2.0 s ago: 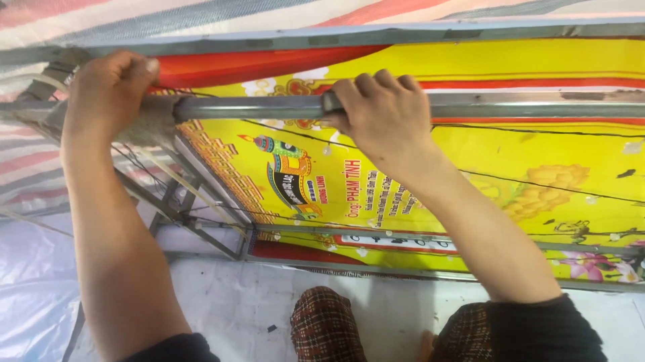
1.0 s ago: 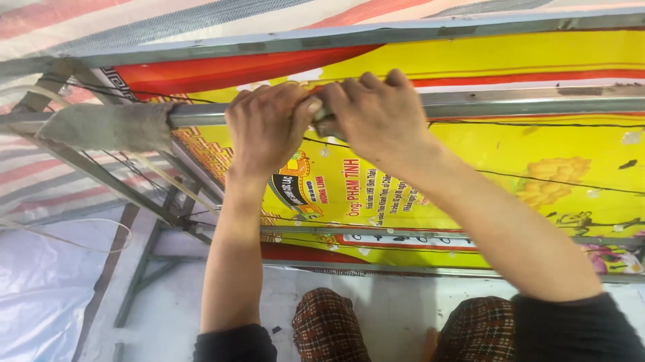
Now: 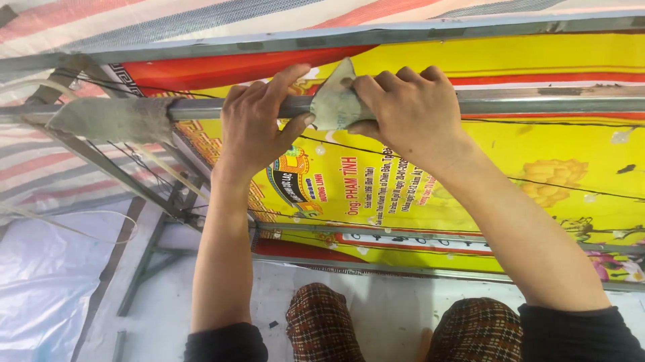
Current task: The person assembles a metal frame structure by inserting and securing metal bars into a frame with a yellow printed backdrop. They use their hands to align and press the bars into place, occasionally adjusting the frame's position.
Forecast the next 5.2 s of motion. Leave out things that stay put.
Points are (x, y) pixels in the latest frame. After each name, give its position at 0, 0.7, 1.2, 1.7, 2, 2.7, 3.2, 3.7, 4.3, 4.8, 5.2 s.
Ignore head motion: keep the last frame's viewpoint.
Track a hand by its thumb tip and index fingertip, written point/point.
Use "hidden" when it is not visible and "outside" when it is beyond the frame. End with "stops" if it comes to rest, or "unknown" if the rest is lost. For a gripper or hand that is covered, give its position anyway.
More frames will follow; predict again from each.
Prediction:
sandpaper piece: (338, 99) (255, 91) (319, 93) (327, 99) (312, 105) (339, 102) (341, 100) (323, 65) (252, 93) (346, 97) (401, 66)
left hand: (311, 112)/(303, 71) (260, 103)/(270, 96) (367, 95)/(333, 99) (346, 111)/(335, 87) (319, 111)/(304, 92) (369, 110)/(324, 96) (368, 118)/(331, 94) (316, 96)/(303, 40) (127, 82)/(146, 102) (121, 83)/(139, 105) (119, 81)/(141, 102)
right hand: (349, 128)/(364, 86) (443, 119)/(477, 80) (452, 102)/(481, 85) (455, 101)/(486, 88) (451, 98)/(480, 88) (454, 92)/(487, 85) (458, 97)/(489, 88) (305, 107)/(291, 77) (248, 123)/(247, 74) (312, 114)/(345, 95) (363, 94)/(365, 56)

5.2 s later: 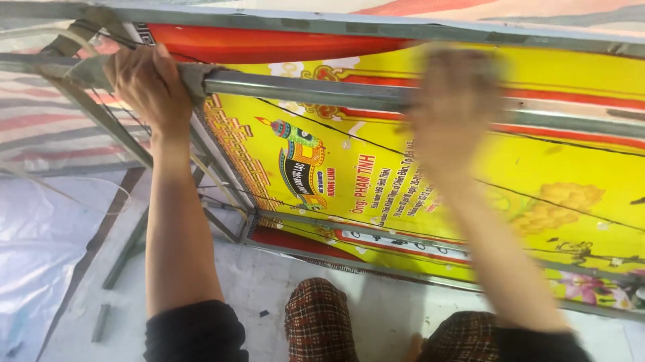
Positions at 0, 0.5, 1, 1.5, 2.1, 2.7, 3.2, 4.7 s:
sandpaper piece: (464, 70) (536, 78) outside outside outside outside outside outside
grey cloth rag: (143, 77) (141, 77) (203, 90) (298, 102) (292, 99) (299, 102) (277, 100) (257, 88)
left hand: (152, 48)/(169, 73) (147, 46)/(164, 71) (196, 66)/(198, 96) (296, 73)/(288, 104) (290, 71)/(278, 98) (295, 73)/(283, 99) (265, 69)/(256, 99) (241, 60)/(237, 90)
right hand: (416, 95)/(426, 55) (449, 106)/(516, 78) (597, 140)/(613, 102) outside outside outside outside outside

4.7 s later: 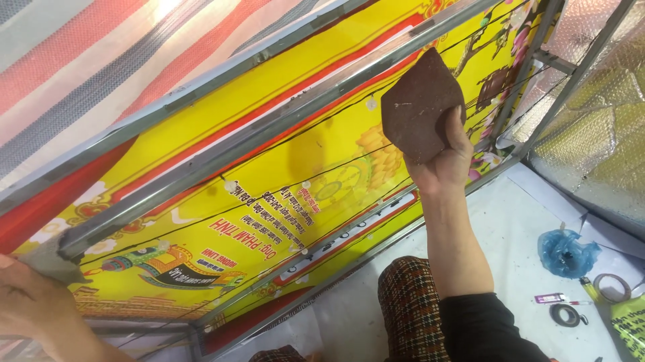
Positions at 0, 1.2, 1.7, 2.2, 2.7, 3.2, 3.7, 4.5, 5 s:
sandpaper piece: (421, 106) (383, 85) (393, 67) (432, 65) (423, 71) (399, 97) (391, 93) (385, 92) (436, 58)
grey cloth rag: (45, 263) (54, 261) (59, 267) (63, 272) (63, 272) (65, 271) (64, 273) (62, 268) (49, 269)
left hand: outside/(20, 283) (3, 258)/(29, 277) (7, 260)/(32, 279) (9, 266)/(34, 283) (8, 267)/(38, 284) (10, 264)/(36, 283) (11, 266)/(35, 283) (10, 261)/(34, 281) outside/(24, 277)
right hand: (457, 112)/(447, 96) (371, 107)/(379, 80) (369, 98)/(385, 66) (418, 88)/(419, 69) (404, 91)/(414, 65) (390, 100)/(404, 73) (382, 108)/(390, 88) (380, 106)/(376, 90) (413, 73)/(424, 43)

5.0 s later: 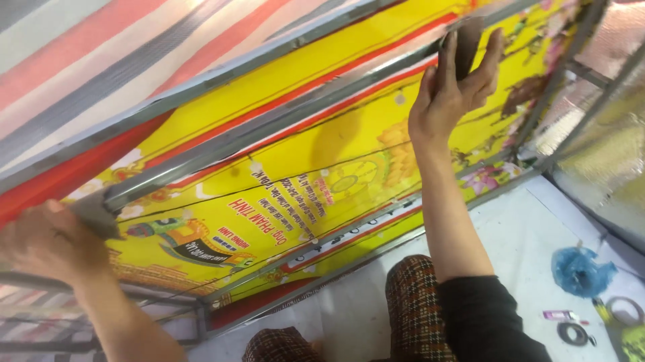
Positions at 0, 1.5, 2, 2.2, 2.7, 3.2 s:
sandpaper piece: (463, 48) hidden hidden hidden (301, 77) (334, 75)
grey cloth rag: (81, 219) outside outside outside outside (104, 202)
left hand: (40, 206)/(58, 224) outside outside outside (56, 218)/(48, 246) (158, 182)/(133, 202)

